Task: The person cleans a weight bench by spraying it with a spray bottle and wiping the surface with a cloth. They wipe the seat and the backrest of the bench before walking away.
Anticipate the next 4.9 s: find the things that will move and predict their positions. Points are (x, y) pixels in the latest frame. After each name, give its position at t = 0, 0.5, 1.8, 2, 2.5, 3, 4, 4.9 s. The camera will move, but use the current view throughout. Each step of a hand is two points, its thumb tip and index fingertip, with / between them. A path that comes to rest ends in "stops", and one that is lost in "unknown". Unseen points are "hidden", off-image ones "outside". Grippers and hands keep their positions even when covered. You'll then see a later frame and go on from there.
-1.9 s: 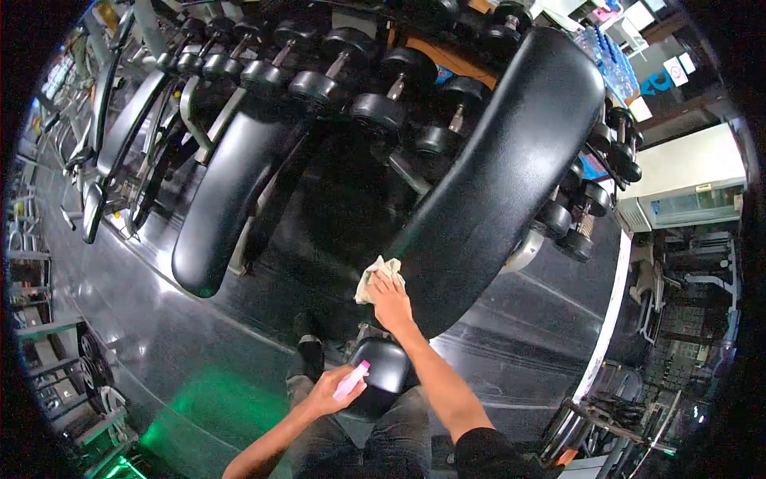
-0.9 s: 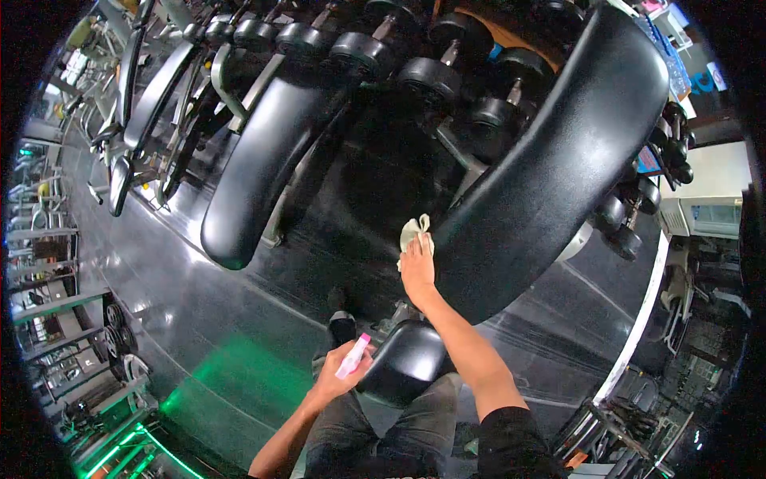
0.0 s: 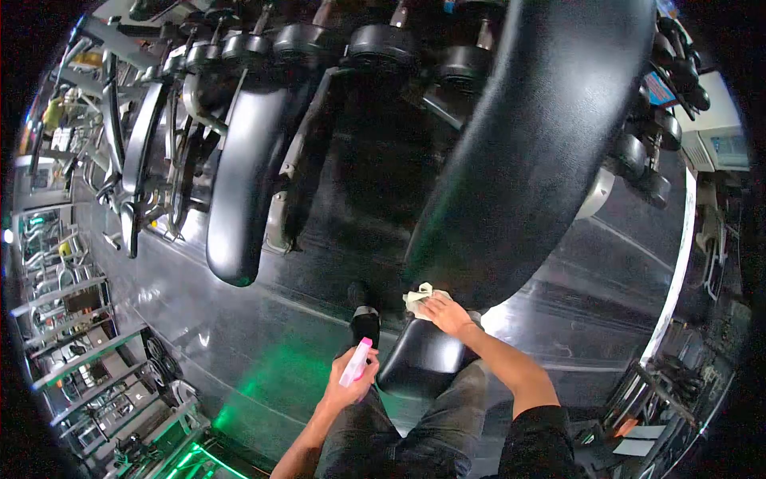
pale yellow cloth: (423, 301) (467, 313) (520, 290) (603, 182) (502, 303) (496, 361) (488, 438) (561, 80)
pink and white spray bottle: (356, 363) (371, 358) (404, 365) (414, 371) (374, 377) (353, 422) (360, 478) (381, 347)
left hand: (376, 365)/(374, 353) (391, 359)/(389, 347) (425, 367)/(423, 355) (436, 374)/(435, 362) (397, 384)/(399, 371) (374, 428)/(373, 417) outside/(379, 476) (407, 358)/(408, 345)
right hand: (432, 316)/(420, 305) (484, 326)/(475, 320) (518, 289)/(528, 281) (583, 208)/(598, 189) (488, 313)/(501, 304) (503, 368)/(511, 357) (504, 447)/(502, 429) (544, 127)/(551, 85)

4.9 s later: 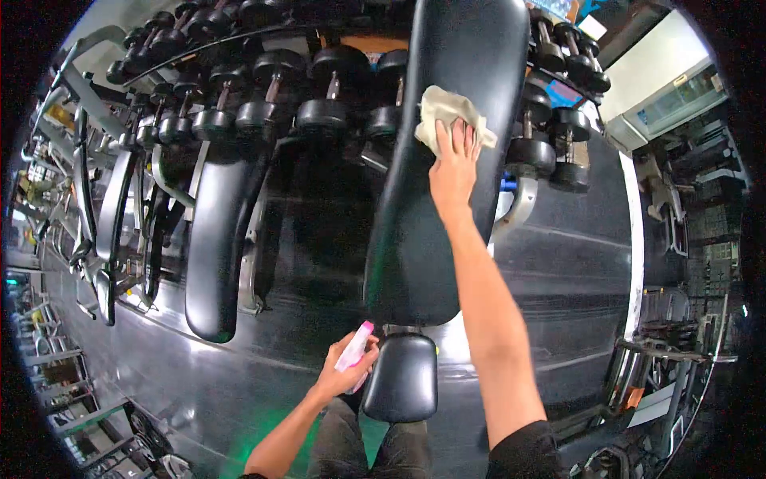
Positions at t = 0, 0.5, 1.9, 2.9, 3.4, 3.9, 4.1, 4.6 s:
pale yellow cloth: (450, 117) (428, 277) (444, 346) (450, 340) (459, 194) (422, 315) (413, 329) (465, 152)
pink and white spray bottle: (354, 350) (362, 372) (358, 404) (367, 394) (366, 381) (352, 383) (356, 386) (344, 390)
left hand: (378, 355)/(376, 345) (382, 373)/(379, 362) (378, 406)/(376, 395) (386, 394)/(384, 385) (389, 383)/(386, 373) (372, 386)/(370, 375) (376, 391)/(374, 379) (364, 393)/(362, 383)
right hand: (445, 156)/(443, 124) (432, 300)/(425, 279) (444, 352)/(447, 341) (450, 344)/(458, 330) (452, 227)/(449, 202) (424, 333)/(416, 320) (417, 340)/(412, 329) (457, 186)/(456, 157)

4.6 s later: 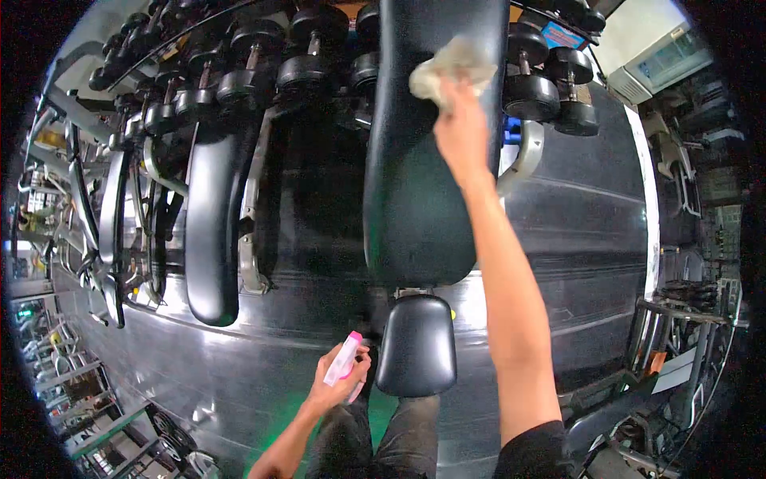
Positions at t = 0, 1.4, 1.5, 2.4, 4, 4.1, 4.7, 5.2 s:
pale yellow cloth: (452, 72) (406, 294) (402, 282) (398, 273) (404, 211) (437, 208) (417, 251) (407, 271)
pink and white spray bottle: (343, 360) (331, 348) (327, 349) (310, 346) (315, 347) (318, 347) (324, 359) (337, 364)
left hand: (367, 363)/(365, 352) (354, 349)/(351, 336) (349, 352)/(346, 339) (331, 349)/(329, 336) (337, 349)/(335, 336) (340, 350)/(337, 337) (348, 362)/(346, 349) (361, 366)/(358, 353)
right hand: (450, 110)/(444, 78) (409, 308)/(399, 295) (410, 280)/(411, 272) (420, 285)/(411, 280) (427, 237)/(407, 225) (452, 238)/(435, 225) (437, 272)/(422, 260) (403, 295)/(401, 279)

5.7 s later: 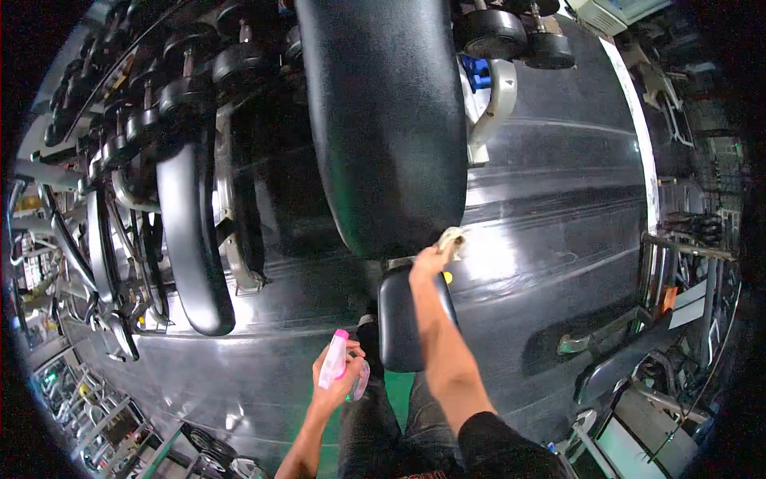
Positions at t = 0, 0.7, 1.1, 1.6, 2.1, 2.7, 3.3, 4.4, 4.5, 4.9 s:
pale yellow cloth: (451, 242) (469, 227) (363, 290) (471, 315) (505, 359) (489, 401) (507, 353) (438, 263) (422, 271) (393, 288)
pink and white spray bottle: (335, 360) (356, 369) (351, 373) (365, 391) (406, 417) (408, 453) (412, 437) (384, 431) (383, 430) (394, 431)
left hand: (359, 360)/(355, 344) (380, 367)/(373, 353) (375, 370)/(370, 357) (388, 391)/(381, 382) (416, 420)/(411, 416) (418, 457)/(414, 454) (429, 437)/(425, 433) (400, 426)/(394, 420) (399, 426)/(394, 420) (409, 427)/(404, 421)
right hand: (438, 247)/(450, 240) (458, 235)/(467, 226) (375, 286)/(369, 276) (487, 322)/(478, 310) (514, 366)/(505, 353) (500, 410)/(497, 396) (518, 355)/(521, 337) (441, 288)/(432, 270) (420, 294)/(414, 275) (420, 306)/(401, 302)

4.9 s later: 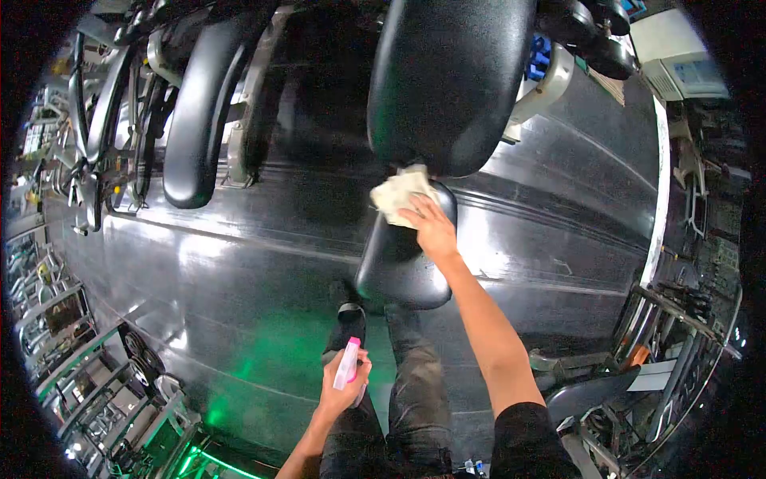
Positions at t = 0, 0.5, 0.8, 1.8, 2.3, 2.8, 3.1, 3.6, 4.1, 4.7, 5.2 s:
pale yellow cloth: (401, 194) (367, 220) (460, 229) (450, 240) (374, 241) (452, 259) (370, 244) (366, 280) (467, 277) (360, 268) (486, 254)
pink and white spray bottle: (347, 364) (347, 369) (342, 374) (334, 373) (330, 366) (328, 362) (329, 369) (329, 371) (314, 368) (295, 370) (317, 372)
left hand: (368, 364)/(364, 354) (366, 369)/(363, 357) (359, 375)/(357, 365) (354, 374)/(351, 363) (354, 366)/(350, 356) (353, 362)/(348, 352) (355, 369)/(350, 357) (354, 371)/(350, 359) (339, 369)/(334, 357) (320, 371)/(316, 358) (339, 377)/(337, 362)
right hand: (422, 226)/(404, 212) (370, 237)/(359, 233) (465, 251)/(455, 227) (447, 262)/(451, 241) (382, 272)/(368, 263) (443, 284)/(451, 264) (363, 276)/(354, 260) (377, 308)/(363, 300) (463, 292)/(466, 270) (365, 302)/(357, 292) (499, 279)/(488, 263)

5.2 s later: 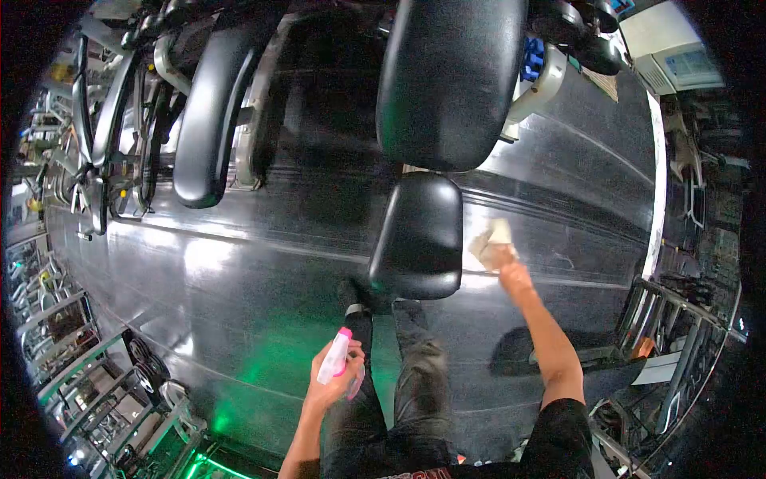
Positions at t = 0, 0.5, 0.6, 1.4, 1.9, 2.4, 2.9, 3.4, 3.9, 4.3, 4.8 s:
pale yellow cloth: (492, 244) (457, 262) (455, 276) (461, 197) (421, 164) (355, 264) (460, 299) (447, 228) (422, 285) (427, 255) (403, 189)
pink and white spray bottle: (336, 357) (346, 359) (348, 358) (346, 353) (340, 346) (325, 356) (323, 361) (328, 378) (331, 369) (353, 359) (370, 352)
left hand: (359, 360)/(356, 346) (372, 364)/(369, 348) (371, 364)/(369, 349) (370, 355)/(367, 342) (363, 345)/(359, 333) (346, 355)/(342, 343) (346, 361)/(342, 348) (353, 380)/(350, 367) (359, 371)/(355, 356) (378, 359)/(372, 345) (392, 349)/(387, 338)
right hand: (506, 268)/(494, 252) (454, 300)/(448, 275) (447, 312)/(444, 288) (464, 197)/(461, 185) (401, 174)/(397, 162) (358, 290)/(360, 289) (474, 310)/(473, 305) (446, 254)/(448, 235) (456, 272)/(462, 247) (422, 270)/(439, 243) (400, 196)/(394, 182)

